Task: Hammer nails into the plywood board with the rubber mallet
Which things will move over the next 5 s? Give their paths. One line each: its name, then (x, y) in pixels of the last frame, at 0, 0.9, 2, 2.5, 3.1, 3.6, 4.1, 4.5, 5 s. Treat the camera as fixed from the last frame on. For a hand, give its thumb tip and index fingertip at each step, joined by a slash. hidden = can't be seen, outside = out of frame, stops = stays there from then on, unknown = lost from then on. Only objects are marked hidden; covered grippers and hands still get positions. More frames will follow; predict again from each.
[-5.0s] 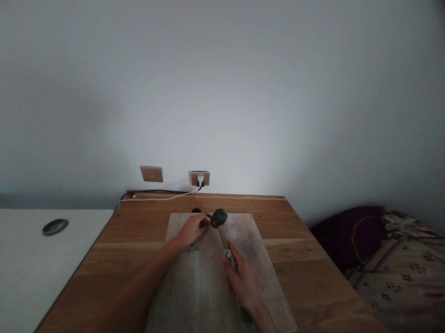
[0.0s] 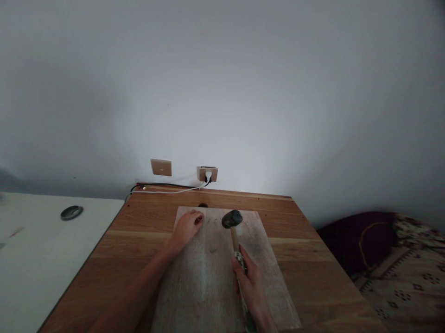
black rubber mallet with wooden handle: (236, 249) (218, 240) (243, 246) (233, 248) (221, 245) (208, 241) (216, 244) (248, 266) (205, 242)
left hand: (199, 221)/(203, 221) (200, 222)/(205, 213) (198, 234)/(202, 235) (189, 224)/(194, 227) (196, 220)/(197, 220) (192, 222)/(196, 214) stops
right hand: (233, 255)/(234, 247) (215, 248)/(215, 237) (239, 250)/(238, 244) (230, 254)/(232, 244) (219, 252)/(220, 239) (206, 248)/(206, 235) (213, 252)/(213, 243) (245, 272)/(238, 268) (205, 252)/(204, 236)

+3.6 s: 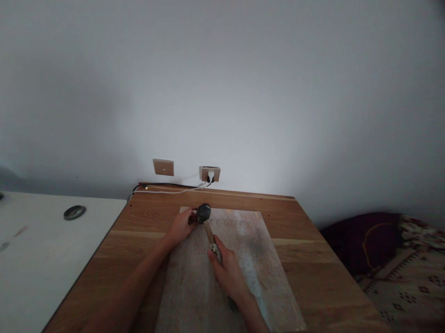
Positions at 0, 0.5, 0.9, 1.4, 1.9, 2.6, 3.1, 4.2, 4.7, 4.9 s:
black rubber mallet with wooden handle: (211, 241) (219, 245) (252, 267) (208, 242) (240, 261) stops
plywood board: (225, 263) (225, 263) (225, 263) (225, 263) (225, 263) (238, 265) (286, 257) (227, 260) stops
left hand: (195, 222)/(200, 214) (197, 221)/(200, 214) (196, 220)/(200, 214) (194, 222)/(199, 212) (188, 222)/(190, 214) (210, 260)/(204, 242) (266, 271)/(265, 255) (202, 219)/(206, 221) (206, 214)/(205, 215) (207, 221)/(207, 221)
right hand: (210, 249)/(209, 235) (217, 253)/(216, 244) (250, 274)/(242, 270) (209, 253)/(207, 237) (240, 268)/(232, 264) (273, 290)/(267, 272) (342, 289)/(339, 272) (253, 220)/(253, 221) (246, 216)/(249, 220) (245, 219)/(244, 221)

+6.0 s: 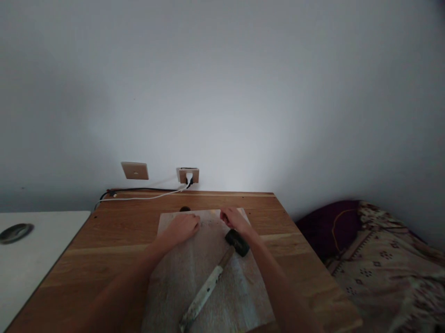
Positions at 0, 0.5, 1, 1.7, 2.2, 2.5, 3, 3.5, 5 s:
black rubber mallet with wooden handle: (220, 267) (220, 267) (220, 267) (220, 267) (220, 267) (220, 267) (220, 267) (220, 267) (249, 279)
plywood board: (207, 265) (207, 265) (207, 265) (207, 265) (208, 269) (185, 265) (141, 265) (142, 263) (206, 276)
bunch of small metal nails: hidden (175, 218) (180, 243) (189, 250) (197, 255) stops
left hand: (196, 225)/(196, 229) (179, 210)/(178, 212) (179, 228)/(185, 223) (200, 229)/(204, 242) (166, 303)/(175, 286) (135, 302)/(141, 281) (38, 331)/(70, 303) outside/(75, 306) (187, 264)/(194, 259)
right hand: (220, 206)/(222, 218) (214, 202)/(212, 214) (196, 218)/(196, 222) (234, 238)/(230, 235) (264, 281)/(264, 265) (241, 285)/(242, 266) (198, 290)/(199, 266) (191, 295)/(190, 272) (246, 287)/(248, 265)

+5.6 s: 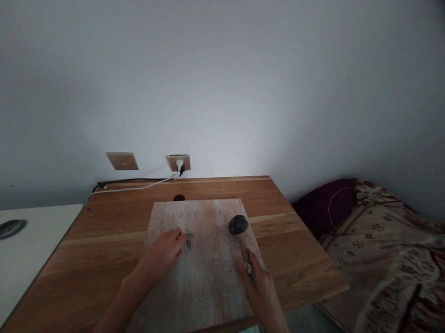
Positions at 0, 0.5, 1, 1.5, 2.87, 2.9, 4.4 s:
black rubber mallet with wooden handle: (245, 255) (252, 258) (254, 259) (254, 259) (243, 235) (243, 236) (248, 244)
left hand: (177, 248)/(187, 246) (221, 216)/(226, 215) (225, 214)/(231, 211) (226, 213)/(230, 211) (223, 216)/(229, 206) (220, 216)/(226, 207) (186, 237)/(193, 237)
right hand: (242, 262)/(242, 250) (250, 264)/(249, 251) (251, 264)/(248, 252) (250, 263)/(247, 250) (238, 233)/(236, 231) (238, 233)/(236, 232) (243, 242)/(241, 240)

